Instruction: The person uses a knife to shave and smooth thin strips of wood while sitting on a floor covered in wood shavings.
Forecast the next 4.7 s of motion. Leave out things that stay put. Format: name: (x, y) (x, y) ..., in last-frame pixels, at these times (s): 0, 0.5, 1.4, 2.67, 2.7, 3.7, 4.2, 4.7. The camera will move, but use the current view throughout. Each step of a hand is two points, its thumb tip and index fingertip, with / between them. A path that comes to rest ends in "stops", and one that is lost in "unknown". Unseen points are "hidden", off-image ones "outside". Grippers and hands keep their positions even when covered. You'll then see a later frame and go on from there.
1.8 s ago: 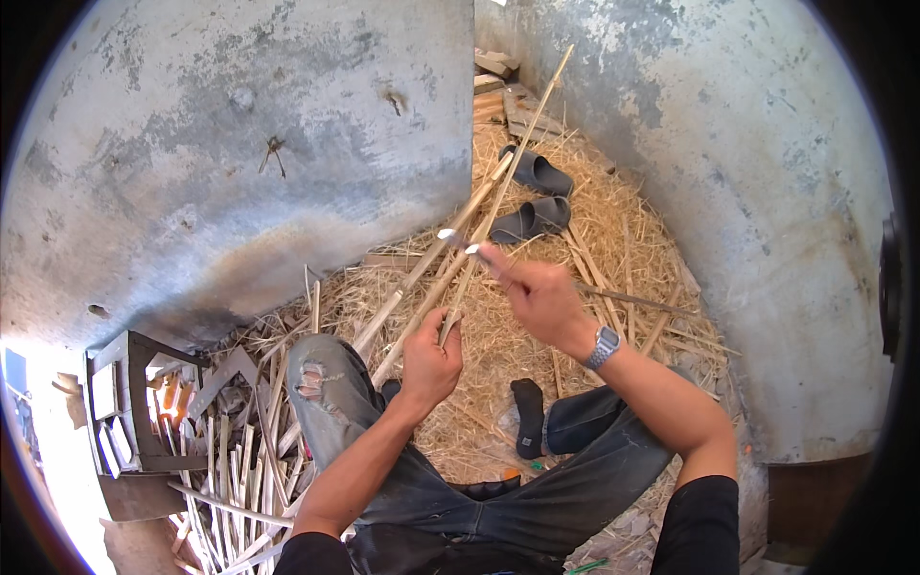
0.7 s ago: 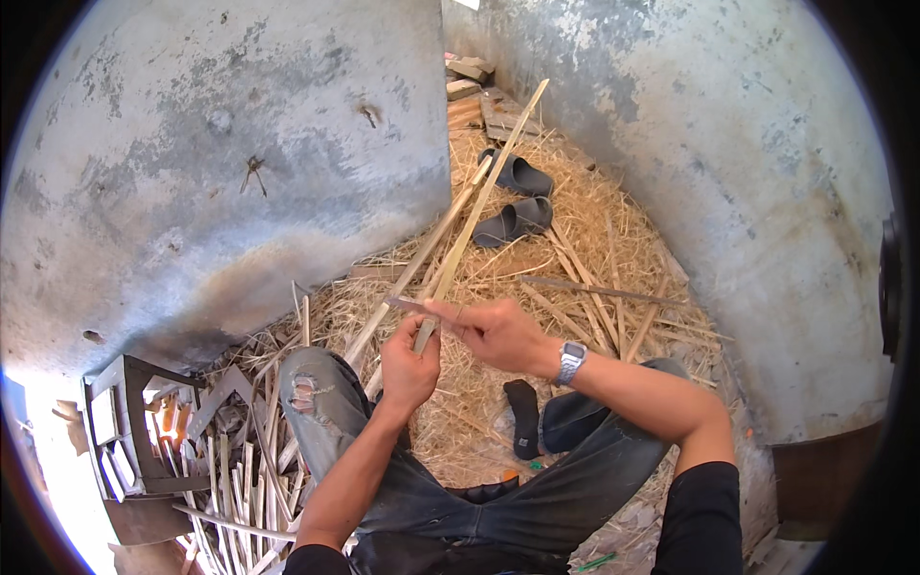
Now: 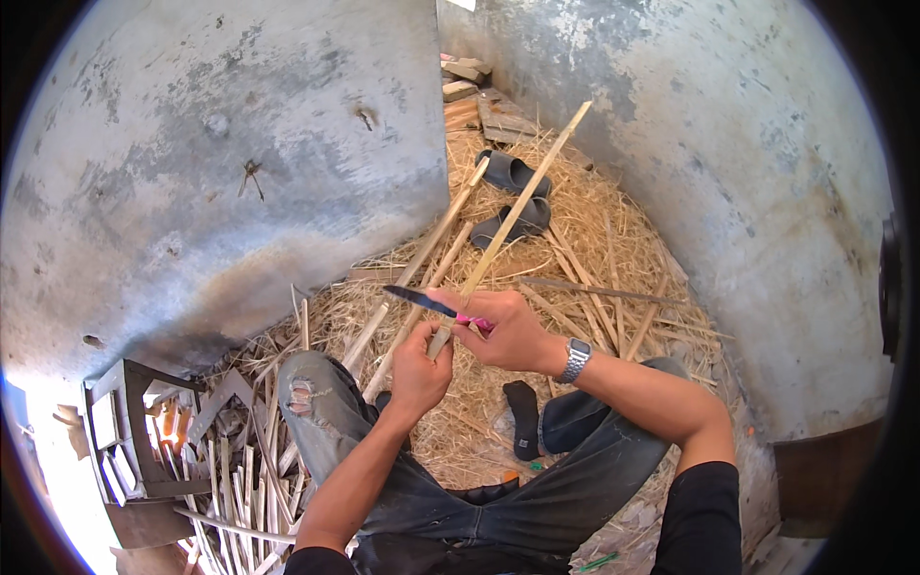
long thin bamboo strip: (506, 227) (471, 194) (504, 201) (534, 268) (534, 279) (552, 413) (506, 386) (477, 370)
knife with pink handle: (450, 312) (472, 279) (513, 237) (556, 257) (552, 280) (542, 449) (493, 430) (500, 345)
left hand: (449, 335)/(447, 329) (436, 331)/(441, 323) (476, 355)/(469, 357) (472, 406)/(458, 417) (470, 419)/(457, 429) (443, 516)/(446, 509) (402, 493)/(396, 486) (404, 464)/(393, 467)
right hand: (459, 327)/(429, 288) (470, 302)/(461, 251) (500, 259)/(515, 204) (536, 277)/(545, 294) (530, 296)/(539, 314) (509, 451)/(508, 460) (479, 439)/(467, 445) (504, 347)/(506, 364)

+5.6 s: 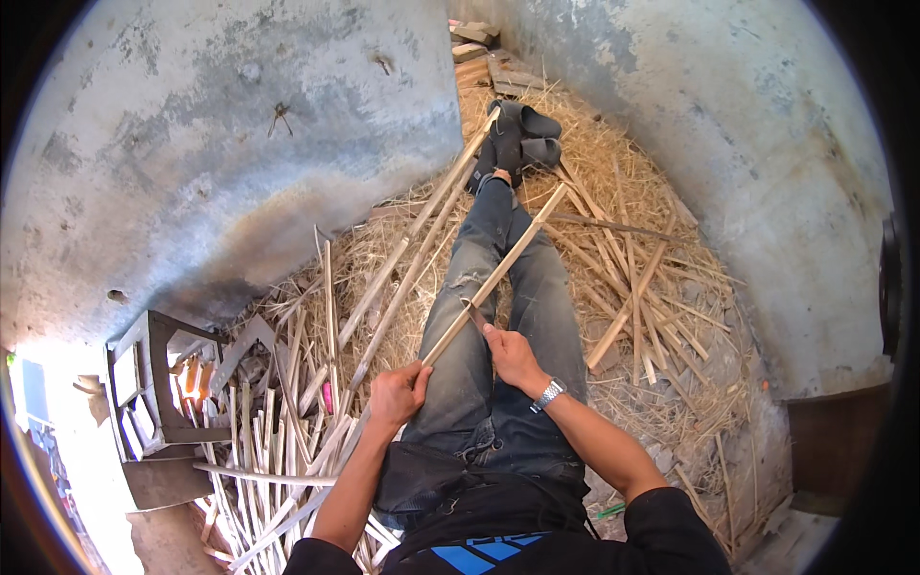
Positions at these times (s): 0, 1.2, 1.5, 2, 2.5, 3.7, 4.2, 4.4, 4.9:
long thin bamboo strip: (496, 277) (489, 275) (500, 262) (494, 259) (506, 262) (485, 277) (490, 271) (491, 270) (507, 242)
knife with pink handle: (482, 322) (475, 315) (468, 331) (478, 329) (468, 307) (542, 258) (479, 284) (475, 291) (454, 321)
left hand: (429, 371)/(419, 378) (424, 383)/(415, 371) (440, 355)/(430, 349) (441, 350)/(427, 349) (438, 358)/(430, 354) (402, 383)/(386, 387) (410, 368)/(390, 369) (413, 364)/(393, 369) (448, 323)/(430, 331)
right hand: (487, 324)/(498, 351) (478, 313)/(488, 338) (473, 329)/(488, 356) (480, 322)/(495, 353) (453, 318)/(468, 333) (550, 255)/(550, 274) (481, 283)/(489, 301) (479, 291)/(486, 310) (464, 324)/(475, 346)

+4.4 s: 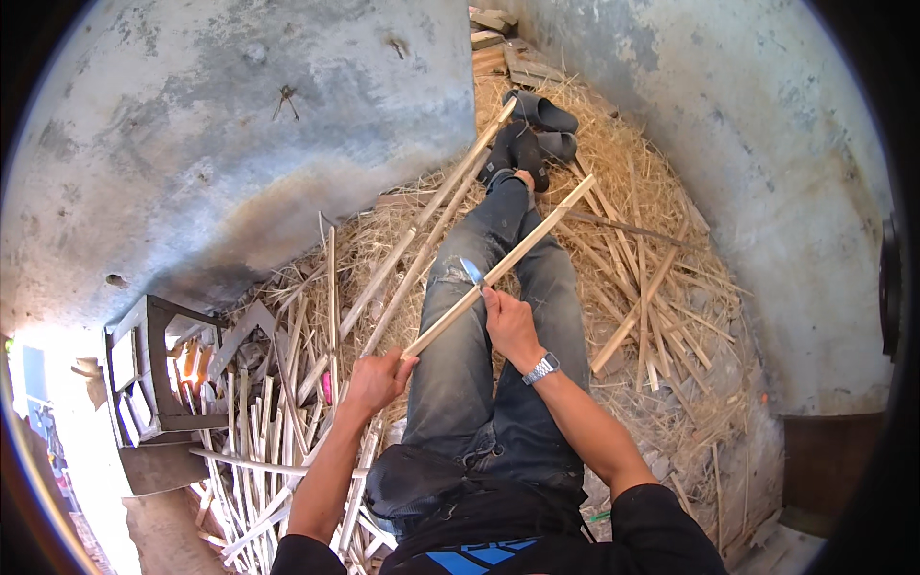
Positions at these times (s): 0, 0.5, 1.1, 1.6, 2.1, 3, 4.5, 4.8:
long thin bamboo strip: (500, 267) (519, 240) (475, 290) (501, 271) (521, 248) (514, 265) (528, 252) (526, 264)
knife with pink handle: (483, 289) (460, 318) (514, 258) (479, 288) (475, 299) (476, 307) (479, 302) (484, 297)
left hand: (416, 361)/(395, 365) (454, 321)/(435, 327) (396, 395)/(376, 397) (430, 357)/(412, 360) (464, 319)/(447, 328) (442, 334)/(443, 342) (458, 330)/(448, 337) (455, 326)/(454, 338)
right hand: (487, 290)/(494, 309) (470, 322)/(480, 346) (518, 255)/(523, 277) (483, 287)/(487, 302) (480, 299)/(487, 323) (474, 306)/(489, 329) (464, 310)/(478, 324) (468, 310)/(482, 324)

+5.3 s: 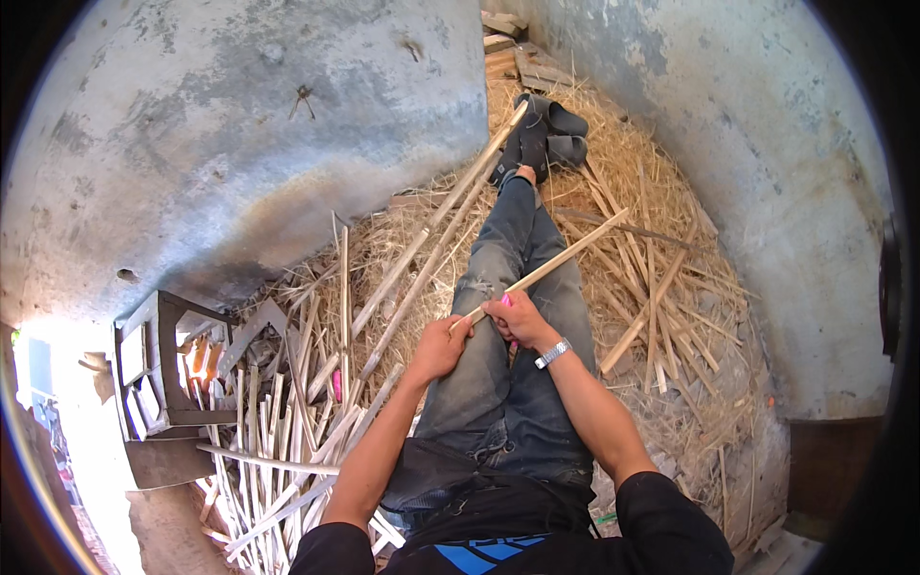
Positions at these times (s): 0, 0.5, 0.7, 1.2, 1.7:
knife with pink handle: (505, 298) (491, 318) (489, 316) (495, 318) (493, 305)
right hand: (484, 306)/(499, 321) (499, 323)/(504, 333) (495, 321)/(502, 331) (498, 325)/(510, 330) (495, 311)/(502, 314)

